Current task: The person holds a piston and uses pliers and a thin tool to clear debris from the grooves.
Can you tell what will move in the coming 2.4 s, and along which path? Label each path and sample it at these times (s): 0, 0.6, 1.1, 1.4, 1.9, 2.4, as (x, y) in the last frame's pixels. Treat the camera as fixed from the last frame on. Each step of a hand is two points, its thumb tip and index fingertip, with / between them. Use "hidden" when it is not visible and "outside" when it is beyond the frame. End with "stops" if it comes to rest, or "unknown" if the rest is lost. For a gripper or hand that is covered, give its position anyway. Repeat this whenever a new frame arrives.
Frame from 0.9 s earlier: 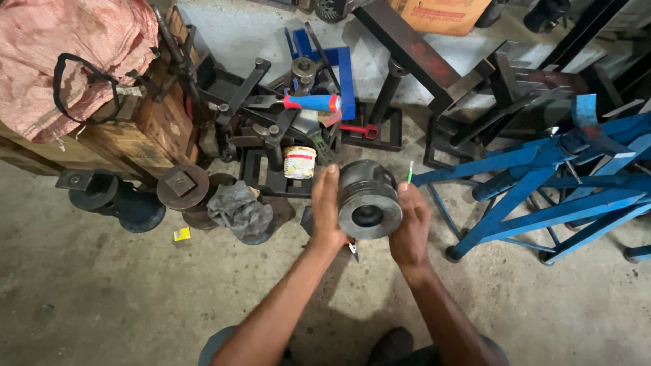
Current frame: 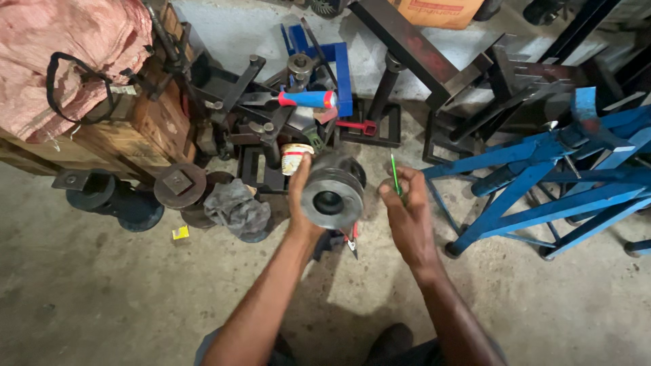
thin green tool: (396, 177) (355, 180) (358, 179) (360, 180) (362, 180) (383, 176)
left hand: (303, 157)/(329, 156) (290, 150)/(312, 151) (298, 152)/(320, 155) (301, 153)/(321, 158) stops
right hand: (387, 181)/(392, 168) (362, 199)/(356, 195) (368, 194)/(358, 178) (372, 191)/(361, 173) (374, 185)/(365, 171) (378, 183)/(375, 184)

